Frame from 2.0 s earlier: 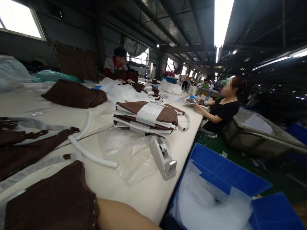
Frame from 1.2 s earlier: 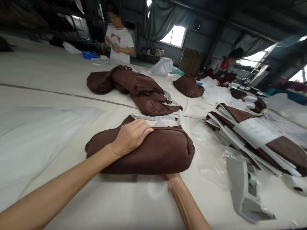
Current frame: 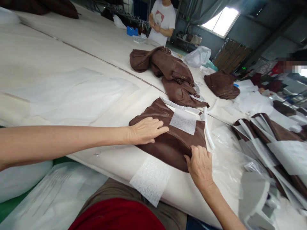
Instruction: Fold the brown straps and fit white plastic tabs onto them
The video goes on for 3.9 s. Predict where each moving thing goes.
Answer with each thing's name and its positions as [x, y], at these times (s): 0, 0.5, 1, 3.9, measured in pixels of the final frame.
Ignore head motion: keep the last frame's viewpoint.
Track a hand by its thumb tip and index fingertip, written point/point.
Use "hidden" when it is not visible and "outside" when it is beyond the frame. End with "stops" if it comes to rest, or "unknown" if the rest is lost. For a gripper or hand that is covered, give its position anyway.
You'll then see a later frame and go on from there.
brown leather handbag: [169, 137] [172, 138] [172, 135] [167, 123]
left hand: [152, 141]/[164, 131] [139, 132]/[138, 139] [156, 137]/[156, 137] [157, 160]/[170, 162]
right hand: [189, 154]/[191, 150] [193, 170]/[184, 160] [189, 167]/[175, 158] [180, 140]/[178, 132]

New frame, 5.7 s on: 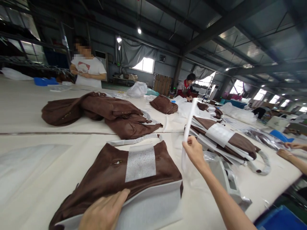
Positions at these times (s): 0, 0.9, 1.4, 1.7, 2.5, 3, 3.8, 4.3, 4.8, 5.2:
brown leather handbag: [126, 179] [133, 180] [129, 183] [135, 187] [129, 191] [129, 194] [135, 193] [134, 188] [133, 189] [135, 185]
translucent white wrapping strip: [141, 163] [141, 163] [141, 163] [141, 163] [139, 165] [133, 183] outside [139, 196] [138, 191] [138, 189]
white padding sheet: [146, 208] [152, 215] [137, 229] outside outside outside stops
white foam tube: [188, 128] [158, 205] hidden hidden hidden hidden hidden hidden hidden hidden
left hand: [110, 205]/[128, 194] [116, 211]/[125, 205] [118, 216]/[130, 207] outside/[132, 211] outside/[143, 206] [125, 226]/[124, 194] outside/[137, 221] outside/[130, 223] [128, 213]/[127, 206] [126, 194]/[122, 188]
right hand: [183, 143]/[185, 145] [120, 214]/[117, 216] [156, 209]/[151, 192] outside/[148, 218] [152, 170]/[145, 166] [144, 204]/[134, 201] outside [147, 198]/[151, 209] [147, 192]/[151, 205] [149, 188]/[151, 199]

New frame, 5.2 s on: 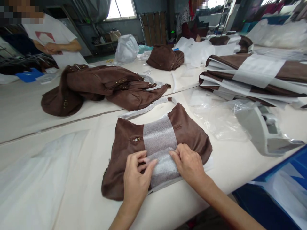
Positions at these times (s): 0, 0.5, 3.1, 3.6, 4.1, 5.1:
brown leather handbag: [157, 150] [160, 151] hidden hidden [150, 151] [148, 158]
translucent white wrapping strip: [161, 153] [163, 154] hidden hidden [163, 149] [154, 162]
piece of clear tape: hidden hidden [287, 135] outside [295, 181] [166, 153]
left hand: [152, 159]/[145, 154] [153, 158]/[149, 164] unknown
right hand: [172, 150]/[177, 156] [175, 151]/[180, 158] [290, 125]/[287, 136] outside [298, 187]/outside [169, 153]/[179, 152]

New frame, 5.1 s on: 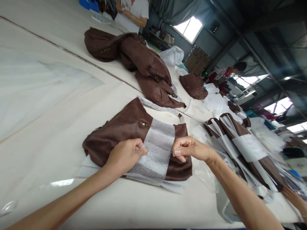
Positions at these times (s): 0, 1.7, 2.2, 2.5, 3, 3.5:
brown leather handbag: [141, 146] hidden hidden hidden [151, 146] [148, 144]
piece of clear tape: hidden [255, 207] [260, 214] [252, 225] [188, 204] [149, 146]
right hand: [177, 154]/[178, 159] [262, 206]/[258, 212] [267, 216]/[263, 220] [254, 226]/outside [194, 213]/[200, 224] [155, 142]/[155, 146]

